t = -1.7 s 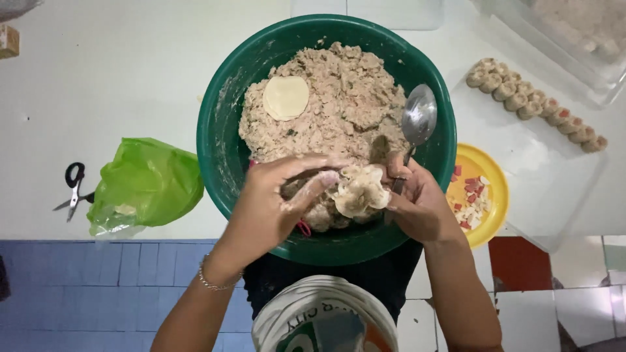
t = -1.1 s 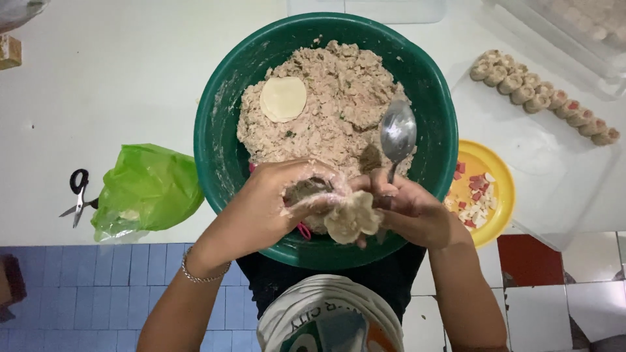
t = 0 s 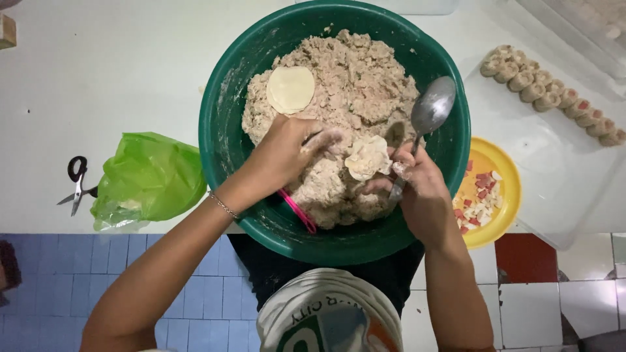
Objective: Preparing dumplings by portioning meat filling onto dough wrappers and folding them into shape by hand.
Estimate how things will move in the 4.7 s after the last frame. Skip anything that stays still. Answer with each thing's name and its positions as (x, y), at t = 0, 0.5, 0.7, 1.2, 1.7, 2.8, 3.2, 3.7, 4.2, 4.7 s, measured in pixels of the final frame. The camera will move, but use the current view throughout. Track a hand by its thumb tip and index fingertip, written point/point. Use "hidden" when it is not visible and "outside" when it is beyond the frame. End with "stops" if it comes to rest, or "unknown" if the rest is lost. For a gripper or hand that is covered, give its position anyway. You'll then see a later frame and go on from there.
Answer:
meat-filled dumpling: (369, 157) (372, 157) (365, 157) (367, 160) (373, 156) (361, 173) (327, 139) (309, 160) (320, 157) (308, 166)
metal spoon: (419, 137) (423, 137) (423, 137) (422, 137) (430, 134) (429, 155) (419, 173) (377, 179) (366, 173) (362, 179)
left hand: (333, 140)/(330, 153) (331, 157)/(338, 159) (328, 165)/(346, 136) (331, 160)/(340, 162) (339, 152)/(341, 161) (395, 199)/(383, 160) (324, 156)/(339, 112) (316, 152)/(325, 147) (320, 146)/(333, 156) (290, 170)/(318, 158)
right hand: (395, 161)/(406, 165) (398, 168)/(414, 166) (391, 176)/(411, 165) (375, 172)/(407, 163) (380, 170)/(411, 161) (380, 185)/(410, 186) (422, 197)/(421, 200) (388, 196)/(384, 187) (370, 188)/(393, 198) (378, 192)/(369, 180)

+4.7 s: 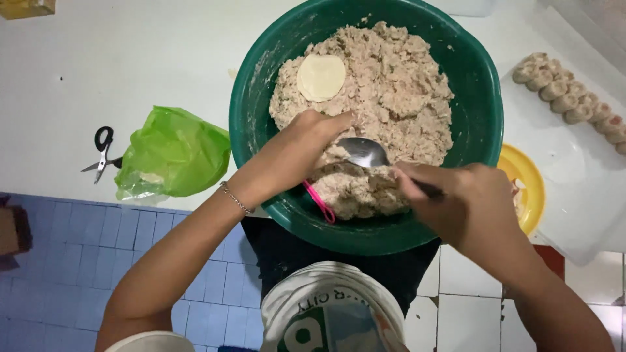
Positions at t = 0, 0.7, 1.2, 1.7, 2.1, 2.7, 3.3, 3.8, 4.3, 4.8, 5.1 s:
meat-filled dumpling: (335, 150) (322, 150) (329, 141) (334, 147) (328, 155) (335, 153) (341, 142) (334, 150) (336, 143) (349, 134) (340, 144)
metal spoon: (389, 166) (384, 139) (400, 157) (398, 160) (382, 165) (394, 160) (403, 153) (398, 161) (382, 154) (407, 154) (391, 155)
left hand: (315, 153)/(346, 143) (330, 163)/(327, 143) (313, 148)/(333, 119) (335, 150)/(355, 137) (342, 158)/(356, 147) (368, 186)/(347, 156) (342, 171)/(359, 120) (360, 165)/(361, 152) (366, 163)/(361, 135) (352, 142)/(361, 131) (375, 164)/(363, 147)
right hand: (404, 181)/(396, 168) (403, 160)/(402, 155) (416, 174)/(423, 177) (416, 171)/(417, 192) (398, 174)/(404, 189) (413, 176)/(421, 192) (417, 169)/(424, 170) (414, 173)/(423, 194) (394, 165)/(410, 185) (418, 165)/(427, 187) (401, 168)/(412, 181)

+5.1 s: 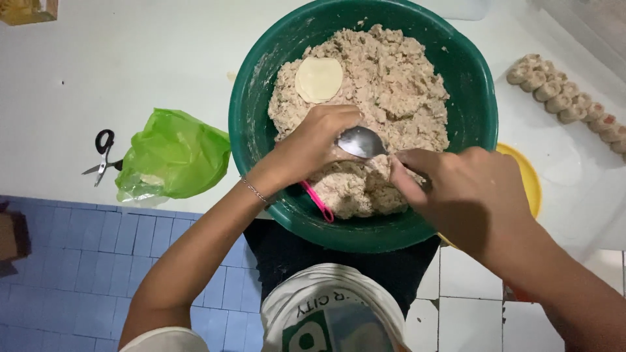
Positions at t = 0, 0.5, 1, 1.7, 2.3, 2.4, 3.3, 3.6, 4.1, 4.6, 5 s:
meat-filled dumpling: (337, 144) (349, 125) (336, 147) (327, 142) (330, 157) (323, 160) (324, 159) (336, 156) (323, 164) (330, 167) (331, 169)
metal spoon: (387, 154) (414, 143) (392, 158) (387, 142) (392, 138) stops
left hand: (372, 163)/(360, 146) (359, 139)/(364, 122) (368, 164)/(368, 151) (368, 158)/(360, 135) (255, 148)/(310, 89) (255, 123)/(325, 90) (351, 164)/(338, 166) (361, 166)/(350, 154) (339, 153)/(333, 167) (349, 158)/(333, 175) (348, 166)/(346, 172)
right hand: (397, 165)/(409, 179) (425, 153)/(434, 169) (408, 169)/(412, 186) (392, 156)/(392, 123) (335, 174)/(338, 143) (331, 183)/(331, 154) (343, 176)/(353, 154) (357, 161)/(360, 149) (321, 176)/(325, 154) (327, 183)/(332, 177) (335, 180)/(340, 157)

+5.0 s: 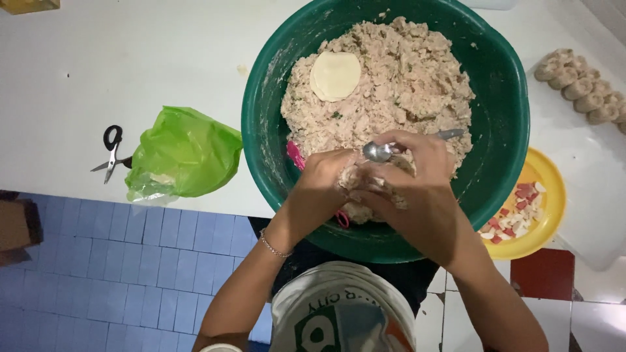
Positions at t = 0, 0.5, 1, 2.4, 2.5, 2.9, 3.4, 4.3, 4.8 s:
meat-filled dumpling: (350, 178) (346, 170) (345, 171) (343, 155) (343, 144) (348, 138) (347, 165) (347, 157) (350, 172)
metal spoon: (411, 144) (411, 144) (411, 144) (398, 160) (400, 155) (409, 151) (397, 178) (459, 162) (409, 181)
left hand: (368, 175)/(366, 182) (379, 187)/(362, 178) (378, 187)/(359, 174) (384, 182)/(367, 147) (371, 154)/(375, 133) (349, 156)/(365, 103) (361, 172)/(368, 160) (374, 188)/(368, 139) (384, 179)/(368, 169)
right hand: (354, 191)/(361, 168) (406, 151)/(406, 127) (504, 88)/(486, 93) (416, 169)/(422, 183) (411, 170)/(427, 186) (421, 166)/(444, 185) (409, 190)/(428, 215) (479, 185)/(495, 199) (430, 196)/(435, 206)

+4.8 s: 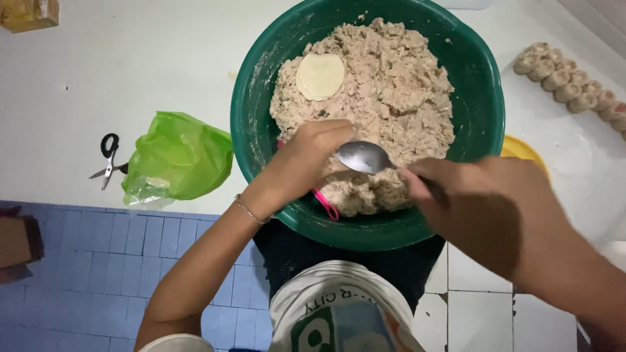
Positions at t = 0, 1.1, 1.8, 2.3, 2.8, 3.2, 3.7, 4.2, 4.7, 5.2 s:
meat-filled dumpling: (335, 160) (323, 127) (319, 142) (318, 139) (351, 152) (404, 157) (381, 168) (383, 172) (374, 161) (375, 174)
metal spoon: (392, 166) (407, 144) (415, 135) stops
small white topping piece: hidden hidden hidden hidden (516, 203) (451, 177) (390, 164) (382, 159) (373, 155) hidden
left hand: (368, 166)/(352, 157) (349, 149)/(353, 111) (350, 154)/(327, 141) (349, 153)/(332, 143) (367, 160)/(373, 154) (426, 174)/(432, 143) (362, 147)/(394, 159) (402, 156)/(378, 175) (402, 167)/(405, 161) (402, 164)/(405, 161)
right hand: (410, 177)/(416, 188) (423, 149)/(423, 150) (483, 172)/(472, 140) (529, 221)/(518, 203) (519, 206)/(520, 198) (462, 191)/(467, 179) (407, 182)/(412, 179) (383, 188)/(394, 168) (402, 216)/(401, 209) (365, 197)/(387, 178)

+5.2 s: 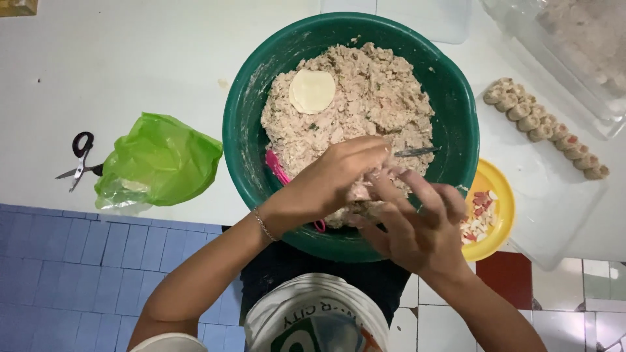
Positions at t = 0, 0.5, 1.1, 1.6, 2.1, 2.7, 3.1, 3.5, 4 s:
meat-filled dumpling: (363, 189) (359, 195) (354, 168) (360, 181) (370, 168) (395, 168) (587, 164) (568, 141) (568, 140)
left hand: (391, 181)/(391, 178) (377, 184)/(395, 175) (366, 171)/(371, 182) (309, 137)/(377, 134) (310, 138)/(376, 127) (360, 168)/(409, 150) (242, 176)/(289, 162) (313, 174)/(305, 169) (305, 172)/(303, 172)
right hand: (353, 211)/(374, 193) (365, 223)/(375, 224) (370, 188)/(397, 173) (338, 200)/(338, 175) (341, 206)/(350, 156) (347, 200)/(350, 175) (545, 176)/(563, 158) (539, 152)/(558, 133) (542, 151)/(561, 146)

